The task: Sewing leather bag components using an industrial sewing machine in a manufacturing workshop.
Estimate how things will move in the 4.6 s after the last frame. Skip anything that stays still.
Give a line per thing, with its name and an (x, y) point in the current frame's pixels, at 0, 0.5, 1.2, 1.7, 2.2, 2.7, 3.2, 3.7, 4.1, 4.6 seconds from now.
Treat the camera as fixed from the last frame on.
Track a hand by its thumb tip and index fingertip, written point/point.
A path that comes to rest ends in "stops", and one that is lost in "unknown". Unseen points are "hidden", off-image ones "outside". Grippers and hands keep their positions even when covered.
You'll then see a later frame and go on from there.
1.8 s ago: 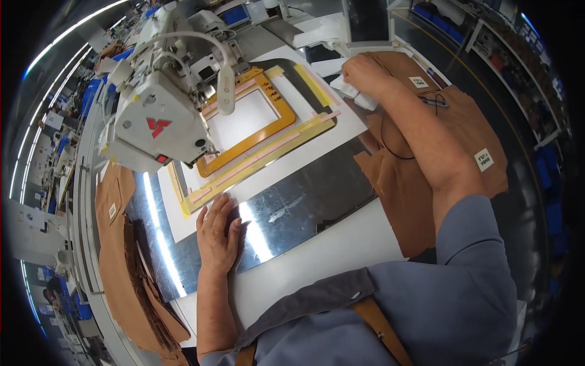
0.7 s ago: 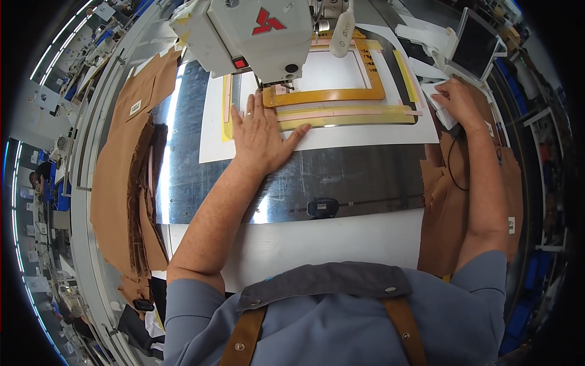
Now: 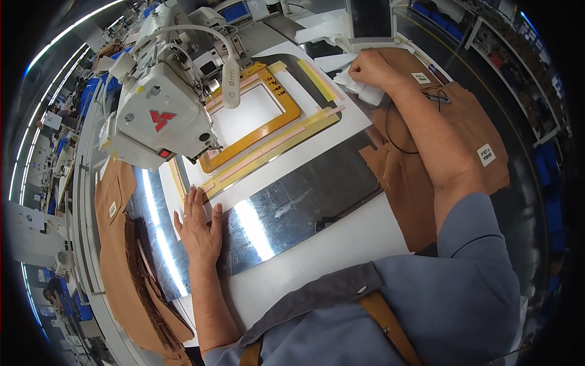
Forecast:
white reinforcement strip: (347, 79) (302, 111) (239, 165) (250, 156) (250, 155) (257, 157) (256, 154) (260, 142) (246, 158) (260, 151)
left hand: (219, 205)/(199, 190) (244, 193)/(236, 182) (218, 185)/(215, 171) (271, 197)/(236, 163) (265, 178)/(235, 155) (268, 170)/(234, 146) (270, 169)/(236, 147) (280, 158)/(250, 142) (261, 172)/(230, 156) (261, 177)/(231, 157)
right hand: (355, 77)/(354, 76) (316, 110)/(317, 107) (281, 187)/(270, 154) (286, 181)/(279, 138) (285, 161)/(282, 128) (293, 148)/(292, 120) (295, 145)/(291, 115) (298, 126)/(297, 103) (280, 151)/(286, 117) (286, 149)/(302, 110)

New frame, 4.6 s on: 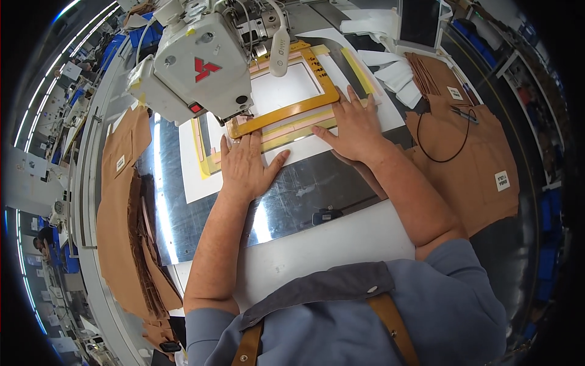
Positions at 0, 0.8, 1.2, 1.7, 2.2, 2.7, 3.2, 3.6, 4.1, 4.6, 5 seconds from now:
white reinforcement strip: (291, 126) (262, 136) (262, 136) (262, 136) (262, 136) (262, 136) hidden hidden hidden hidden hidden
large brown fabric panel: (117, 233) (124, 259) (125, 238) (119, 241) (284, 198) (299, 213) (302, 198) (304, 177) (303, 173) (304, 153) (288, 103)
left hand: (285, 153)/(257, 128) (119, 197)/(117, 200) (129, 199)/(127, 199) (125, 180)/(127, 184) (318, 248)/(300, 200) (218, 189)/(193, 174) (216, 164)/(211, 171) (226, 130)/(218, 137) (225, 134)/(216, 137) (215, 119)/(212, 111) (212, 97)/(208, 89)
right hand: (315, 130)/(337, 96) (328, 104)/(347, 77) (338, 94)/(358, 71) (342, 87)/(359, 73) (361, 130)/(345, 123) (358, 132)/(370, 100) (352, 127)/(362, 128) (356, 103)/(367, 105) (349, 114)/(363, 112) (336, 82)/(352, 83) (310, 34)/(316, 34)

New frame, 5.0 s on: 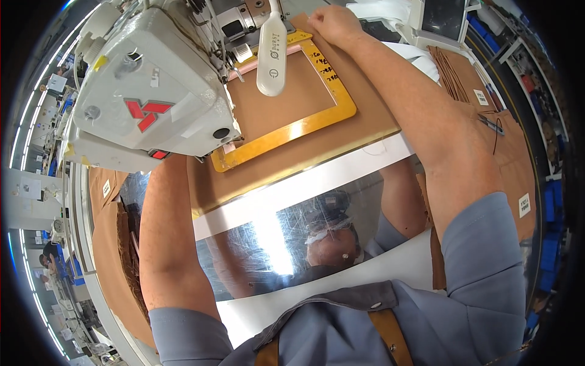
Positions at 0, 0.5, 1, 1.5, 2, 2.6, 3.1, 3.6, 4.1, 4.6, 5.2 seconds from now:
left hand: (193, 111)/(187, 101) (215, 192)/(191, 161) (227, 196)/(192, 163) (228, 204)/(209, 177) (227, 200)/(201, 176) (218, 202)/(188, 178) (222, 207)/(196, 185) (228, 219)/(208, 183) (222, 214)/(206, 184) (218, 211)/(206, 186) (210, 203)/(204, 188)
right hand: (309, 22)/(316, 22) (371, 117)/(375, 82) (365, 112)/(370, 78) (377, 123)/(374, 103) (381, 125)/(375, 105) (383, 122)/(379, 102) (387, 124)/(380, 104) (394, 154)/(387, 115) (391, 151)/(397, 109) (395, 148)/(395, 113) (398, 143)/(397, 109)

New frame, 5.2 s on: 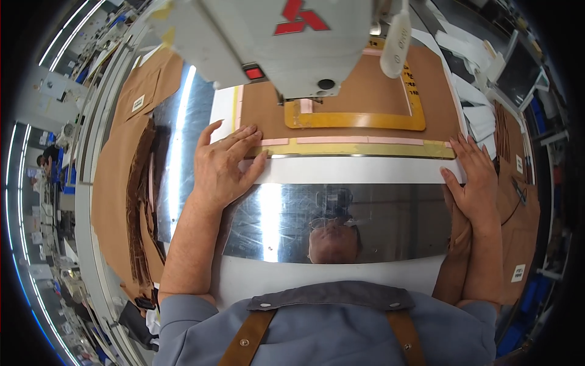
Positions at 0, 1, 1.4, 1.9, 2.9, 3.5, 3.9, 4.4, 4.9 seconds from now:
brown pocket piece with white label: (515, 149) (515, 149) (515, 149) (515, 149) (515, 149) (515, 149) (515, 149) (514, 147) (496, 181)
left hand: (256, 152)/(255, 135) (316, 160)/(315, 149) (309, 160)/(305, 160) (307, 157)/(303, 159) (308, 157)/(304, 158) (305, 159)/(303, 158) (299, 159)/(297, 158) (302, 155)/(299, 156) (352, 194)/(357, 179)
right hand: (445, 169)/(455, 140) (397, 143)/(401, 120) (318, 107)/(329, 102) (329, 102)/(335, 99) (324, 97)/(328, 93) (327, 88)/(329, 85) (338, 88)/(350, 79) (505, 147)/(506, 148) (474, 131)/(472, 133)

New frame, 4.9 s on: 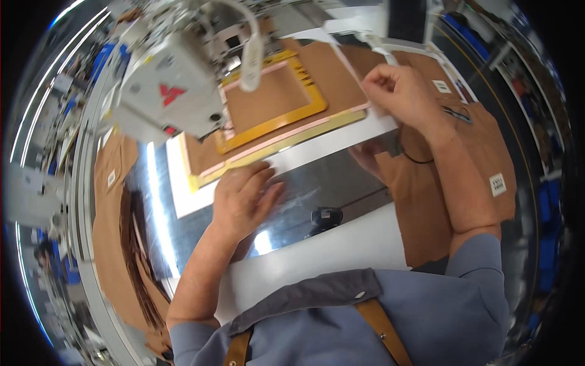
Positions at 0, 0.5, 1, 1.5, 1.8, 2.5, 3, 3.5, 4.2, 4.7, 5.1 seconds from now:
brown pocket piece with white label: (402, 114) (311, 158) (279, 114) (260, 104) (261, 105) (260, 105) (261, 105) (258, 109) stops
left hand: (277, 187)/(273, 173) (307, 209)/(310, 183) (254, 161)/(258, 147) (235, 146)/(238, 134) (240, 146)/(240, 137) (250, 151)/(236, 137) (247, 152)/(236, 137) (226, 165)/(224, 139) (200, 122)/(199, 115) (196, 116)/(195, 111) (192, 118)/(191, 113)
right hand: (360, 87)/(364, 90) (292, 150)/(288, 132) (249, 87)/(257, 85) (228, 87)/(241, 85) (228, 85)/(243, 83) (225, 91)/(231, 81) (227, 89)/(223, 86) (224, 93)/(226, 85) (224, 93)/(226, 86) (223, 93)/(224, 88) (232, 92)/(227, 90)

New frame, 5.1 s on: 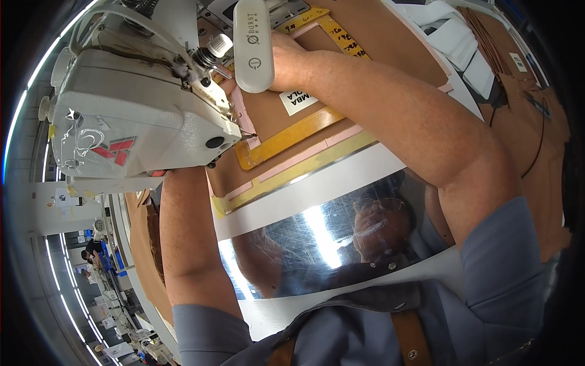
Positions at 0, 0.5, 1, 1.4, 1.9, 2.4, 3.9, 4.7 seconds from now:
left hand: (208, 116)/(206, 108) (218, 115)/(215, 108) (226, 159)/(221, 150) (288, 173)/(265, 142) (291, 165)/(264, 139) (290, 168)/(266, 141) (297, 172)/(272, 139) (327, 174)/(288, 133)
right hand: (251, 75)/(244, 73) (248, 85)/(246, 79) (250, 94)/(252, 82) (253, 106)/(252, 81) (265, 114)/(250, 78) (267, 130)/(248, 82) (271, 132)/(250, 83) unknown

